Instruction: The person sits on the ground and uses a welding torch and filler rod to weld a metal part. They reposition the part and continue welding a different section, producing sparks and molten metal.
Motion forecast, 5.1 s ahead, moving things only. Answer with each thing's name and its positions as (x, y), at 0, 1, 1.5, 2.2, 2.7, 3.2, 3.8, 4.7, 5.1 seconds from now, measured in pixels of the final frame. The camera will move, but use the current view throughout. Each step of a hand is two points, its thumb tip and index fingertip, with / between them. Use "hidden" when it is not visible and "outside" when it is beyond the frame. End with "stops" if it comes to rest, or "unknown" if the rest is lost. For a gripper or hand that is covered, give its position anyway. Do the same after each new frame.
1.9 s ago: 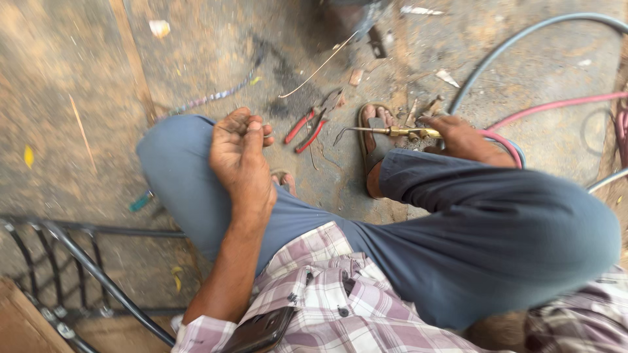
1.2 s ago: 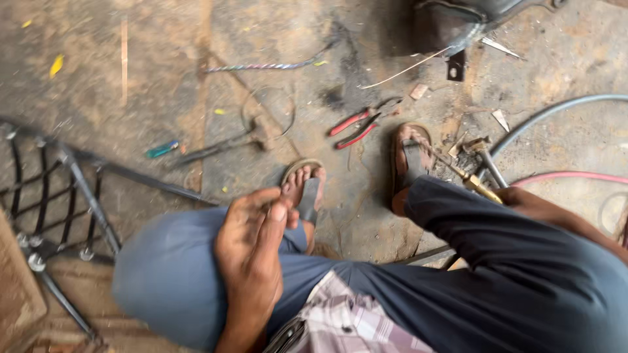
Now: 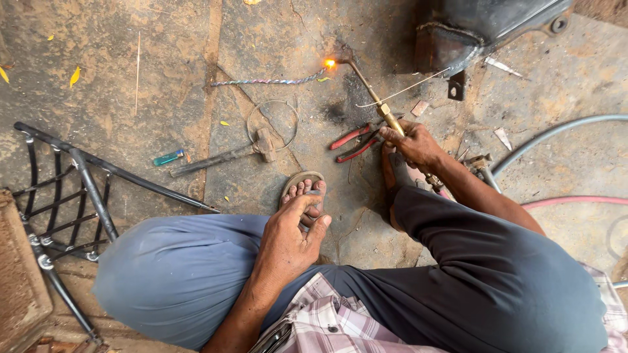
brass gas welding torch: (386, 112) (551, 133) (535, 128) (532, 124) stops
thin filler rod: (404, 89) (408, 88) (403, 88) (401, 89) (394, 90) (403, 88) (400, 88) (393, 89) (389, 89)
left hand: (328, 219)/(318, 198) (381, 81)/(380, 73) (378, 77)/(379, 70) (377, 79)/(376, 71) (381, 77)/(379, 67) (381, 79)/(378, 69) (380, 80)/(380, 71) (375, 81)/(375, 72) (374, 80)/(375, 73)
right hand: (382, 130)/(386, 142) (537, 172)/(557, 191) (526, 162)/(539, 179) (524, 155)/(534, 167) (525, 165)/(534, 174) (524, 159)/(529, 166) (521, 155)/(530, 166) (525, 155)/(536, 162) (523, 155)/(530, 161)

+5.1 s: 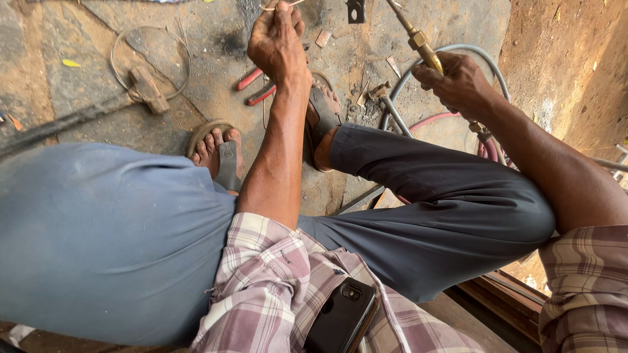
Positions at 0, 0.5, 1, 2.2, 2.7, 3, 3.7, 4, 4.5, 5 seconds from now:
thin filler rod: (296, 3) (304, 2) (305, 2) stops
left hand: outside outside (282, 5)/(282, 2) (284, 10)/(283, 8) stops

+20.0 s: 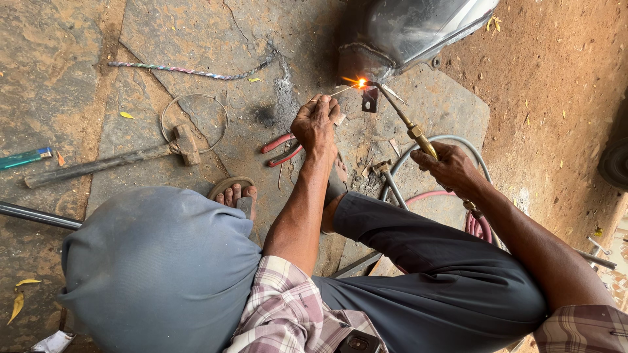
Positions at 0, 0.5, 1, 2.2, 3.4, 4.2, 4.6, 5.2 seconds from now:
brass gas welding torch: (415, 131) (417, 132) (437, 122) (421, 132) stops
left hand: (324, 93)/(324, 90) (323, 92)/(323, 92) (309, 94)/(300, 94) (316, 99)/(322, 104) (318, 97)/(323, 102) (316, 93)/(322, 100) (317, 93)/(322, 97) (319, 93)/(323, 95)
right hand: (417, 155)/(422, 161) (418, 156)/(423, 164) (433, 148)/(430, 152) (419, 156)/(424, 161) stops

